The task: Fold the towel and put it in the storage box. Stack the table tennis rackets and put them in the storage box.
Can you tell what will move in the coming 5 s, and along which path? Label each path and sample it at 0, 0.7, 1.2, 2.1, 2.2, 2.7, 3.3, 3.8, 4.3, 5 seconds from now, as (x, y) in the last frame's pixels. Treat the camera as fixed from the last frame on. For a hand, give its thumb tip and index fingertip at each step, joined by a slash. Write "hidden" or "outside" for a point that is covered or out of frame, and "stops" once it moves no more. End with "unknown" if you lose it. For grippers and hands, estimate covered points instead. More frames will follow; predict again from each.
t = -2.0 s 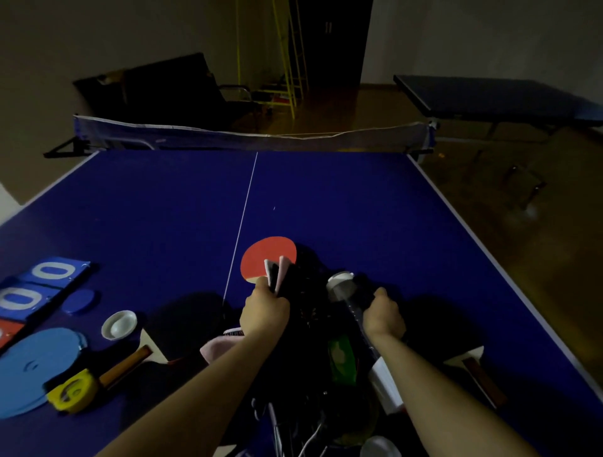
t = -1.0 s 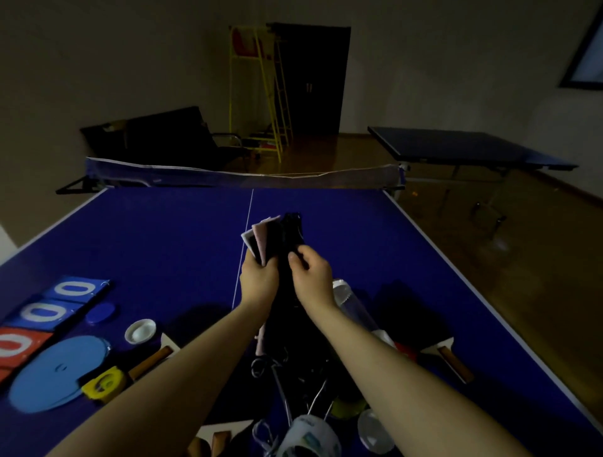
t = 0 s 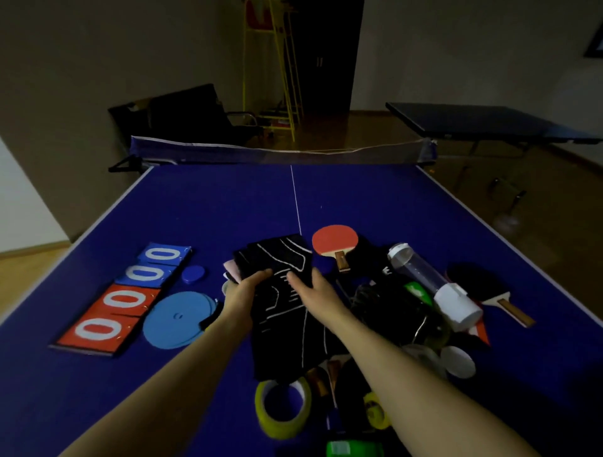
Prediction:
black and pink patterned towel bundle: (285, 306) (122, 376) outside outside outside outside outside hidden hidden hidden
left hand: (274, 271)/(262, 275) (99, 355)/(77, 354) outside outside outside outside outside outside outside (261, 303)/(265, 307)
right hand: (288, 274)/(305, 268) (122, 342)/(145, 328) outside outside outside outside outside outside outside (291, 310)/(286, 308)

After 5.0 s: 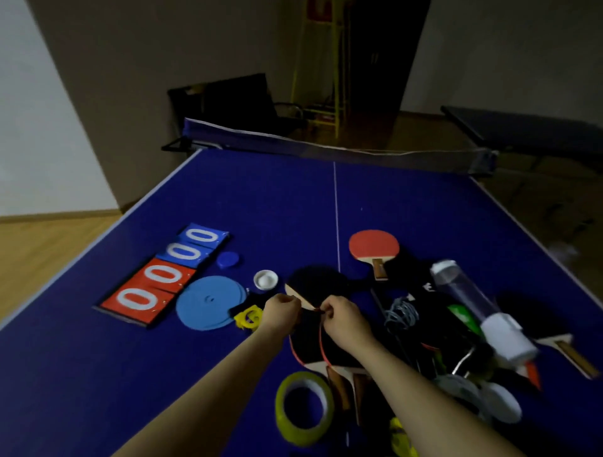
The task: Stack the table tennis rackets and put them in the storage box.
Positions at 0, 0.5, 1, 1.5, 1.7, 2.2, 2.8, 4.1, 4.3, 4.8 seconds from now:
black table tennis racket: (349, 353) (349, 353) (352, 340) (356, 331) (334, 313) (272, 312) (272, 313) (287, 278) (256, 278) (238, 271)
black table tennis racket: (307, 345) (307, 345) (307, 345) (307, 345) (307, 345) (324, 339) (328, 336) (326, 271) (294, 276) (263, 325)
left hand: (296, 302)/(300, 307) (320, 338)/(319, 338) (337, 355)/(330, 352) (344, 338)/(335, 329) (321, 318)/(317, 311) (250, 313)/(251, 312) (249, 318)/(250, 313) (258, 291)/(258, 290) (251, 285)/(230, 285) (226, 270)/(216, 269)
right hand: (325, 314)/(321, 310) (330, 364)/(342, 335) (355, 394)/(361, 379) (354, 370)/(363, 360) (338, 356)/(348, 334) (332, 364)/(346, 345) (321, 360)/(333, 357) (320, 286)/(321, 298) (296, 285)/(295, 292) (300, 296)/(314, 308)

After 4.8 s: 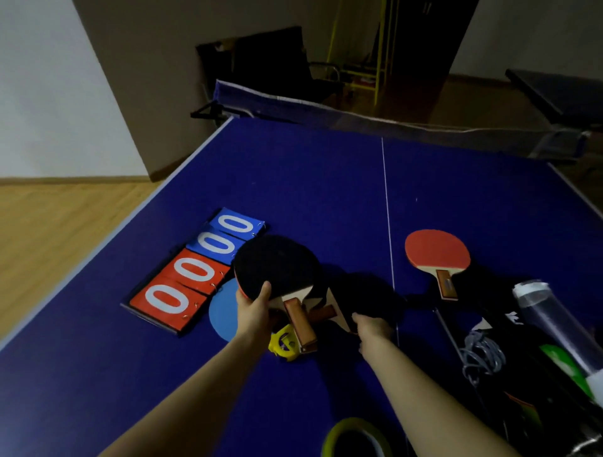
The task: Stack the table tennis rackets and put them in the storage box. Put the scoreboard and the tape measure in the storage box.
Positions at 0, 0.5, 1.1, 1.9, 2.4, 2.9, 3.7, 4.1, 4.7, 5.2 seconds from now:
black table tennis racket: (279, 276) (298, 274) (325, 295) (130, 388) outside outside outside outside outside outside
black table tennis racket: (309, 351) (317, 368) (330, 395) outside outside outside outside outside hidden hidden
black table tennis racket: (358, 300) (365, 291) (383, 298) (233, 349) outside outside outside outside hidden hidden
left hand: (269, 282)/(255, 276) (289, 284)/(286, 282) (304, 291)/(304, 291) (154, 378)/(142, 352) outside outside outside outside outside outside
right hand: (351, 314)/(365, 326) (360, 303)/(369, 303) (404, 305)/(406, 300) (218, 337)/(244, 335) outside outside outside outside outside outside

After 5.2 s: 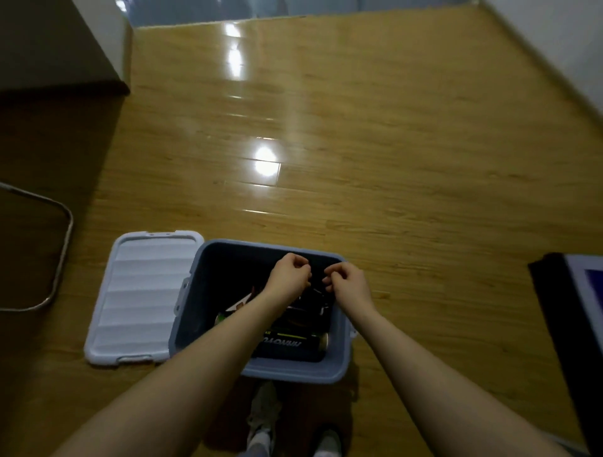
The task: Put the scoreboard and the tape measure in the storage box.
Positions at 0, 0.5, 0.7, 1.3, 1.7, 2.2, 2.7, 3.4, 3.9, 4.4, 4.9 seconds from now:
left hand: (307, 264)/(309, 260) outside outside unknown
right hand: (335, 274)/(323, 273) outside outside unknown

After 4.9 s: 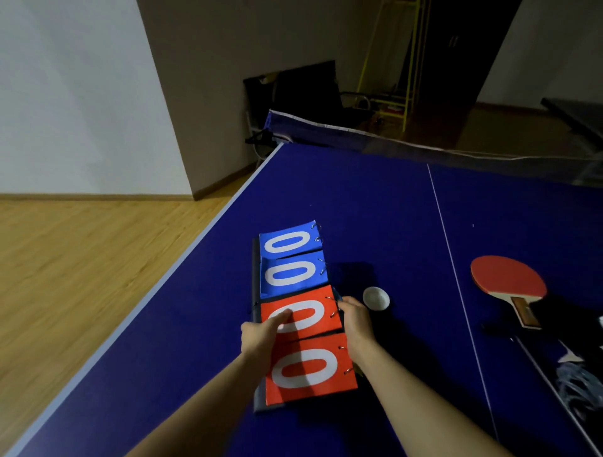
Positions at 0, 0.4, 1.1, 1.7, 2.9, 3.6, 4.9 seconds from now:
red and blue scoreboard: (296, 297) (297, 314) (288, 336) (298, 322) (300, 326) (226, 362) outside
light blue disc: (337, 302) (342, 326) (334, 324) (339, 318) (341, 307) (286, 323) outside
yellow tape measure: (362, 361) (362, 361) (362, 361) (351, 361) (350, 383) (298, 417) outside
black plastic handle: hidden hidden (367, 332) (365, 323) (357, 307) (311, 309) outside
left hand: (294, 308)/(275, 323) (292, 328)/(266, 336) (283, 346)/(255, 356) (288, 331)/(262, 335) (286, 334)/(264, 335) (212, 370)/(187, 375) outside
right hand: (335, 304)/(330, 305) (354, 322)/(347, 322) (343, 352)/(360, 321) (344, 331)/(361, 331) (334, 321)/(340, 322) (281, 336)/(290, 340) outside

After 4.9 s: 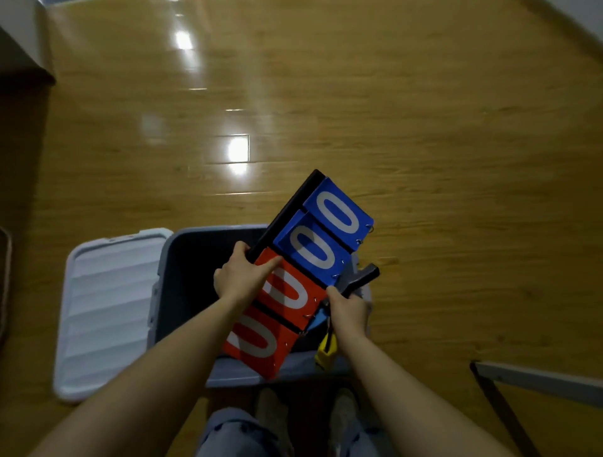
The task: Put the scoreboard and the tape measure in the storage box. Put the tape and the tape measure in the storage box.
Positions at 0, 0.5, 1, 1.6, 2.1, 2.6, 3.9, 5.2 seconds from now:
red and blue scoreboard: (294, 269) (285, 293) (267, 314) (264, 330) (270, 335) (262, 337) hidden hidden
light blue disc: (319, 318) (294, 329) hidden hidden (293, 313) hidden hidden hidden
yellow tape measure: (326, 351) (293, 350) (282, 345) hidden hidden hidden hidden hidden
black plastic handle: (360, 280) (328, 310) hidden hidden hidden hidden hidden hidden
left hand: (283, 254)/(257, 252) (272, 281)/(256, 271) (270, 296)/(256, 282) (268, 311)/(274, 288) (269, 321)/(278, 307) (284, 305)/(286, 290) unknown
right hand: (328, 291)/(327, 296) (307, 314)/(302, 316) (295, 321)/(299, 320) (298, 334)/(301, 336) (296, 328)/(290, 324) (309, 317)/(301, 316) unknown

